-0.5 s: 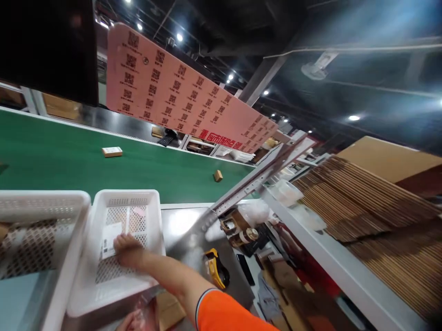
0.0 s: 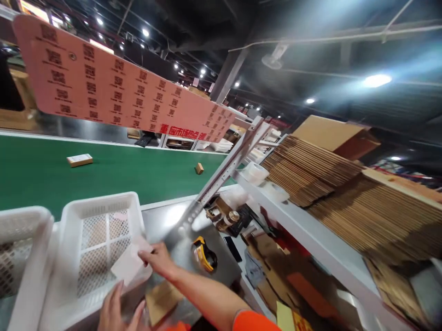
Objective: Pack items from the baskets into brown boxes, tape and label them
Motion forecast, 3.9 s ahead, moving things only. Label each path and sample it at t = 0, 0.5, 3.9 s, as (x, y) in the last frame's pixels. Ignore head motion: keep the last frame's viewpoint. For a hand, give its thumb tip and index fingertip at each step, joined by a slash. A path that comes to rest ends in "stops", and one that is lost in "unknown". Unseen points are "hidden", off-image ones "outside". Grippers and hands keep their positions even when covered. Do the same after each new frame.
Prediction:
white shipping label: (131, 261) (150, 268) (172, 295)
left hand: (144, 290)/(132, 273) (161, 278)/(158, 286) unknown
right hand: (137, 248)/(144, 261) (174, 269)/(167, 276) (176, 307)/(183, 310)

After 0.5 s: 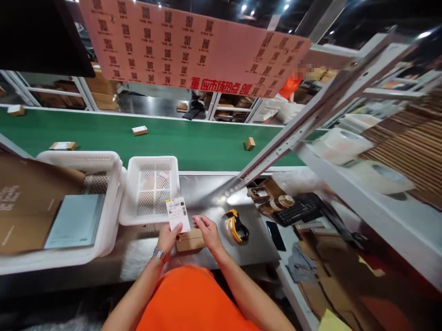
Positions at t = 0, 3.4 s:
white shipping label: (178, 214) (195, 242)
right hand: (193, 218)/(189, 224) (198, 252)/(203, 257)

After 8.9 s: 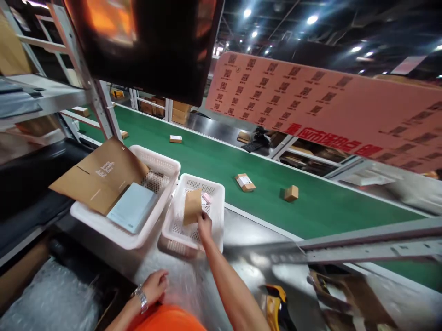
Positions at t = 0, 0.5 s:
small brown cardboard box: (201, 243) (216, 298)

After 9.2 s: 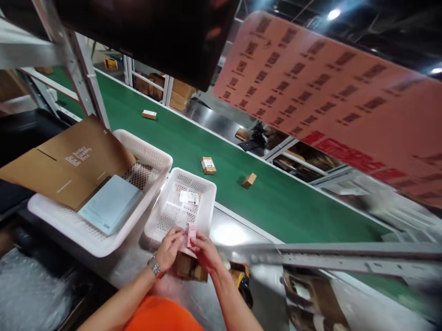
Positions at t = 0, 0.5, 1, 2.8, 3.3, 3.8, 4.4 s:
small brown cardboard box: (191, 268) (191, 268) (191, 268) (191, 268) (191, 268) (186, 285) (192, 276)
pink item in clear bubble bag: (189, 237) (198, 250) (195, 262) (197, 269) (198, 282) (187, 276) (189, 269)
left hand: (183, 234)/(187, 235) (192, 253)/(190, 252) (205, 279)/(204, 278) (197, 277)/(197, 275) unknown
right hand: (191, 233)/(188, 231) (203, 265)/(204, 255) (203, 274)/(199, 274) (202, 280)/(197, 275) (199, 290)/(205, 297) (195, 286)/(194, 278) (192, 284)/(192, 280)

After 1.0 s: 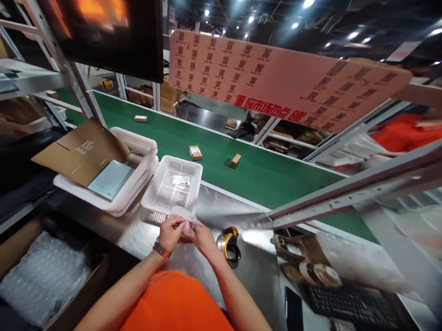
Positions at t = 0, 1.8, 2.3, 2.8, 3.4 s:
pink item in clear bubble bag: (185, 223) (192, 236) (193, 245) (183, 242) (185, 236)
left hand: (186, 221)/(186, 223) (189, 236)/(189, 236) unknown
right hand: (191, 230)/(189, 231) (195, 240)/(191, 238) (191, 245)/(196, 250) (189, 244)/(188, 240) (186, 243)/(186, 241)

